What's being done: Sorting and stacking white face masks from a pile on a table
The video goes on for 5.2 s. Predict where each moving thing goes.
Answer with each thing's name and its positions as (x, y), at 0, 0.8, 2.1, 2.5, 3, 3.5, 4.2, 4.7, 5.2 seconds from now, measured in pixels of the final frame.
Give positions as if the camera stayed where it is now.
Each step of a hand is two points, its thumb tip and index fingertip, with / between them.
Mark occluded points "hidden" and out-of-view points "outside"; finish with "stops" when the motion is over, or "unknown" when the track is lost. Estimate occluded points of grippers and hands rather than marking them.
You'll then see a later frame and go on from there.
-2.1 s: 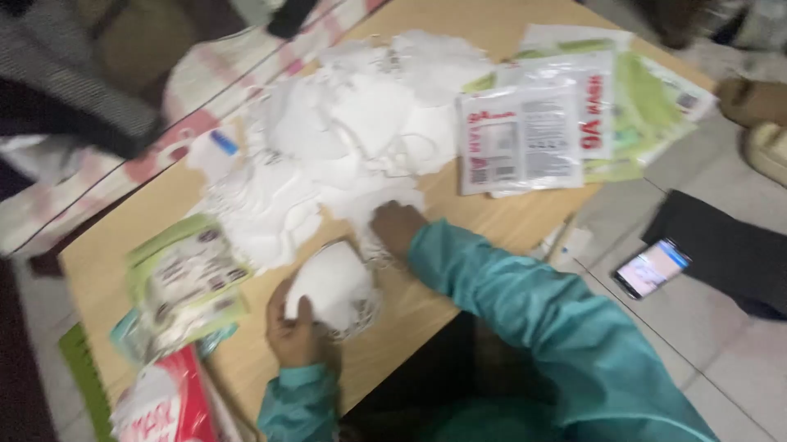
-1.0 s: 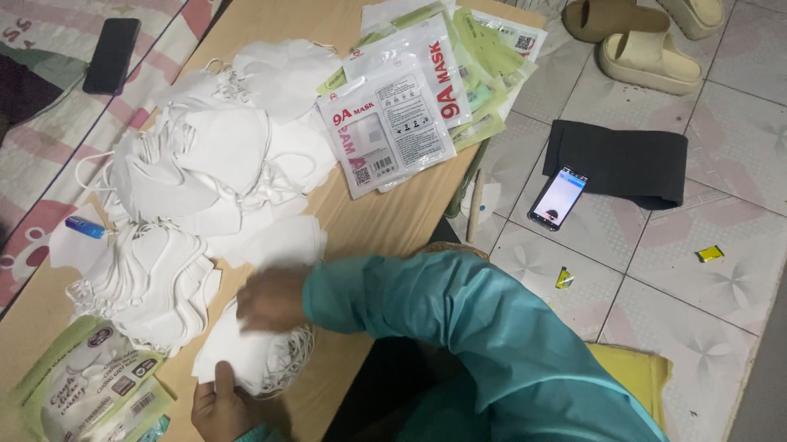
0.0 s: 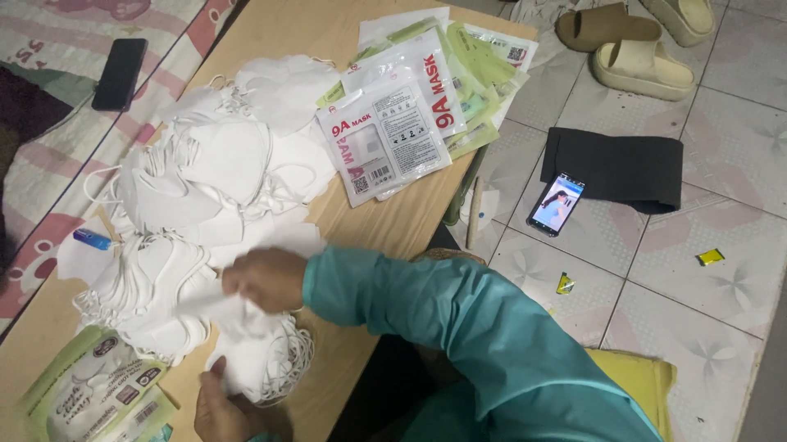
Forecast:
white folded mask: (234, 313) (253, 347) hidden hidden hidden hidden hidden hidden hidden
white folded mask: hidden (282, 255) (251, 350) hidden hidden hidden hidden hidden hidden
white folded mask: hidden hidden hidden hidden (305, 230) (301, 242) (231, 351) (244, 356) hidden
left hand: (207, 376)/(222, 361) (226, 375)/(227, 370) (230, 375)/(233, 364) (228, 375)/(232, 367) (231, 377)/(232, 365) (228, 375)/(227, 362) (198, 388)/(211, 369) (227, 380)/(224, 369) (232, 377)/(209, 364)
right hand: (248, 288)/(235, 293) (284, 265)/(281, 261) (264, 303)/(249, 302) (287, 288)/(276, 279) (310, 254)/(299, 248) (300, 238)/(298, 238) (259, 368)/(232, 369) (291, 270)/(272, 261) (305, 245)/(303, 243)

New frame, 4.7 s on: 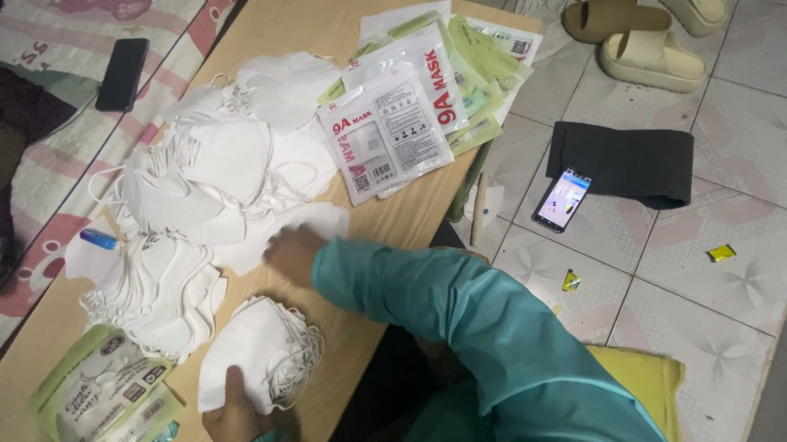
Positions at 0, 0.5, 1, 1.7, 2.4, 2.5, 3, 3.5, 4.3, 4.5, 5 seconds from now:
stack of white masks: (262, 354) (261, 351) (261, 352) (261, 354) (238, 363) (235, 371) (249, 354) (254, 347) (261, 359) (263, 363) (255, 364)
white folded mask: hidden hidden (303, 237) (306, 242) (251, 272) (247, 314) (251, 350) hidden hidden hidden hidden
white folded mask: hidden hidden hidden hidden hidden hidden hidden (303, 246) (242, 350) (243, 352) (226, 330)
left hand: (232, 376)/(229, 366) (237, 374)/(214, 360) (240, 373)/(211, 361) (240, 372)/(217, 362) (225, 369)/(216, 358) (211, 376)/(214, 359) (238, 366)/(223, 360) (232, 374)/(211, 359) (202, 381)/(229, 359) (216, 372)/(230, 354) (206, 379)/(214, 361)
right hand: (295, 267)/(276, 258) (309, 243)/(306, 241) (316, 219)/(312, 213) (324, 224)/(316, 210) (264, 243)/(259, 236) (255, 274)/(255, 269) (290, 256)/(285, 242) (320, 225)/(316, 220) (257, 332)/(237, 321) (260, 335)/(247, 326) (240, 312)/(220, 293)

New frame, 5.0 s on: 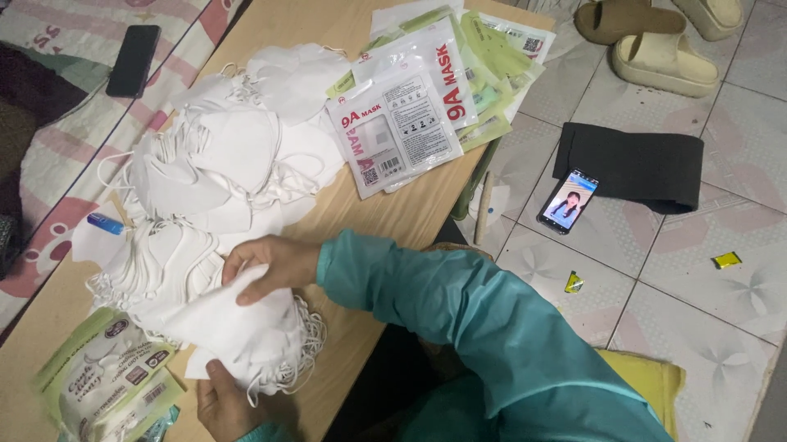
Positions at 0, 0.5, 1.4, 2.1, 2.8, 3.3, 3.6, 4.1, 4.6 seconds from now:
stack of white masks: (264, 356) (265, 355) (300, 270) (292, 266) stops
small stack of white masks: hidden hidden (194, 374) (254, 319) (273, 333) (243, 322) (248, 321) (264, 350) (252, 327)
white folded mask: (234, 322) (231, 354) hidden hidden hidden hidden hidden hidden hidden
white folded mask: hidden hidden hidden hidden hidden (273, 237) (274, 239) (252, 346) hidden
left hand: (212, 369)/(220, 352) (220, 370)/(214, 351) (161, 404)/(160, 380) (235, 336)/(178, 347) (238, 328)/(240, 325) (214, 340)/(215, 347) (229, 341)/(189, 328) (224, 347)/(233, 340) (231, 347)/(186, 335)
right hand: (248, 304)/(228, 284) (245, 346)/(227, 322) (288, 290)/(267, 283) (287, 239)/(276, 211) (228, 319)/(224, 306) (268, 245)/(265, 218) (273, 223)/(252, 216) (217, 330)/(221, 324) (263, 243)/(269, 215)

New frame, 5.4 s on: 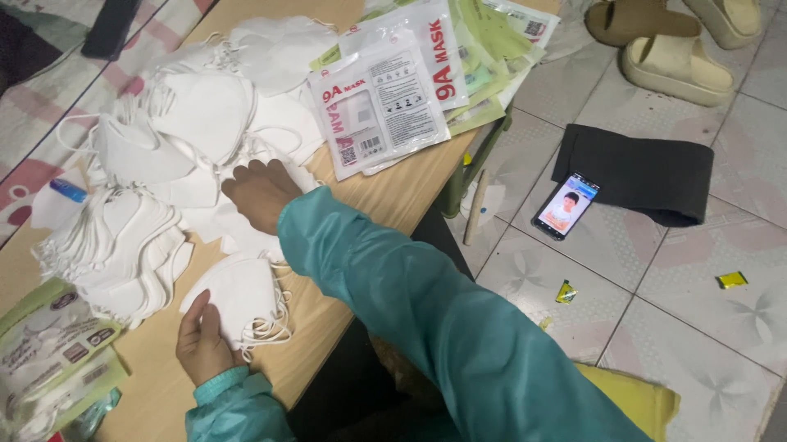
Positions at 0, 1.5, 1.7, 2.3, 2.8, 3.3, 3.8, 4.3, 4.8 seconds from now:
small stack of white masks: (240, 301) (225, 299) (230, 299) (233, 296) (248, 303) (244, 290) (234, 297) (240, 320) (234, 299)
white folded mask: hidden (254, 217) (255, 217) (222, 240) (235, 297) hidden hidden hidden hidden
white folded mask: hidden hidden hidden hidden hidden (266, 208) (226, 216) (225, 311) hidden
left hand: (209, 313)/(205, 295) (200, 311)/(200, 300) (201, 313)/(181, 301) (195, 311)/(197, 296) (208, 304)/(209, 303) (207, 301)/(205, 298) (206, 311)/(198, 295) (194, 310)/(203, 297) (197, 310)/(197, 300)
right hand: (250, 203)/(235, 195) (257, 222)/(256, 200) (267, 211)/(257, 201) (188, 213)/(190, 218) (200, 271)/(192, 271) (270, 211)/(270, 181) (218, 194)/(204, 188) (195, 285)/(201, 284) (256, 217)/(255, 197)

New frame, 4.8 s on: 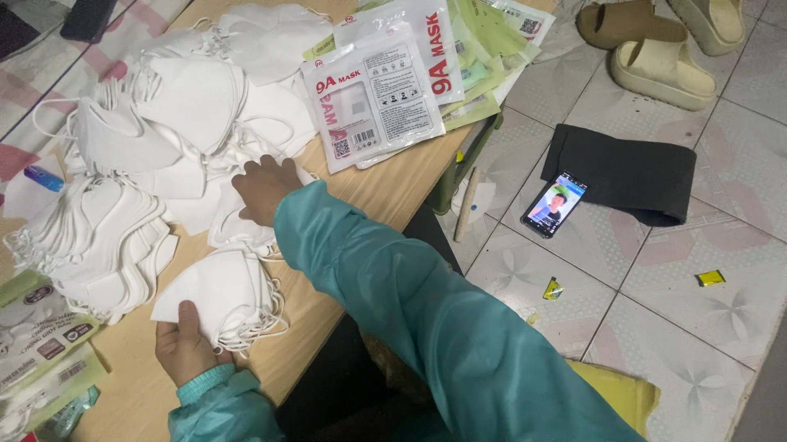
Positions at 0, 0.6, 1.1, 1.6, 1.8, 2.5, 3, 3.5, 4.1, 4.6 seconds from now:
small stack of white masks: (221, 298) (228, 300) (231, 327) (213, 303) (213, 302) (228, 321) (213, 324) (216, 301) stops
white folded mask: (246, 209) (209, 206) (207, 311) (199, 300) hidden hidden hidden hidden hidden hidden
white folded mask: hidden hidden hidden hidden (244, 209) (185, 304) (194, 314) (205, 298) hidden hidden
left hand: (182, 309)/(182, 299) (195, 312)/(162, 296) (169, 314)/(187, 302) (170, 315)/(171, 302) (170, 314)/(173, 305) (151, 326)/(139, 307) (139, 324)/(165, 303) (187, 310)/(182, 302) stops
right hand: (246, 213)/(245, 192) (211, 186)/(205, 179) (189, 294)/(183, 285) (249, 218)/(250, 191) (249, 219)/(247, 192) (167, 290)/(166, 277) (163, 306)/(164, 292) (242, 225)/(244, 195) (251, 214)/(248, 195) (251, 217)/(253, 199)

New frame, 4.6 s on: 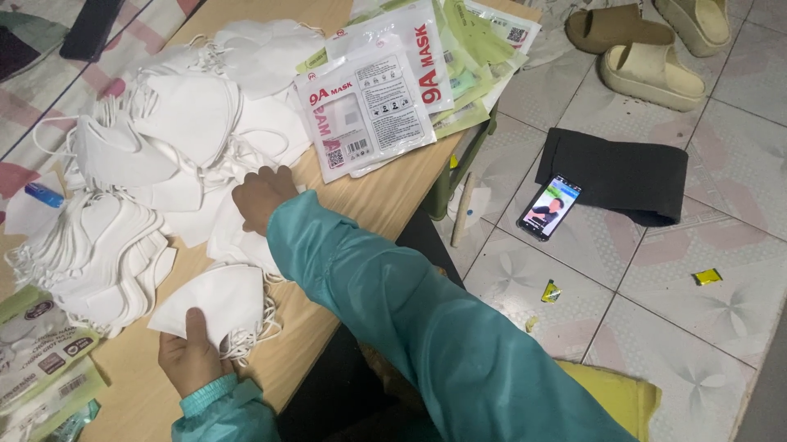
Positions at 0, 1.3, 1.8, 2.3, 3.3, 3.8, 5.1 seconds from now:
small stack of white masks: (218, 308) (218, 310) (222, 305) (226, 299) (227, 326) (210, 310) (209, 314)
white folded mask: (246, 223) (211, 305) hidden hidden hidden hidden hidden
white folded mask: hidden hidden (238, 221) (197, 217) (197, 306) (199, 303) hidden
left hand: (191, 316)/(187, 309) (178, 318)/(188, 329) (185, 324)/(166, 303) (192, 316)/(188, 298) (187, 319)/(200, 312) (153, 326)/(168, 307) (180, 324)/(117, 325)
right hand: (250, 225)/(251, 206) (188, 252)/(198, 235) (245, 230)/(239, 209) (181, 193)/(188, 185) (163, 276)/(173, 272) (197, 270)/(194, 254) (179, 276)/(186, 269)

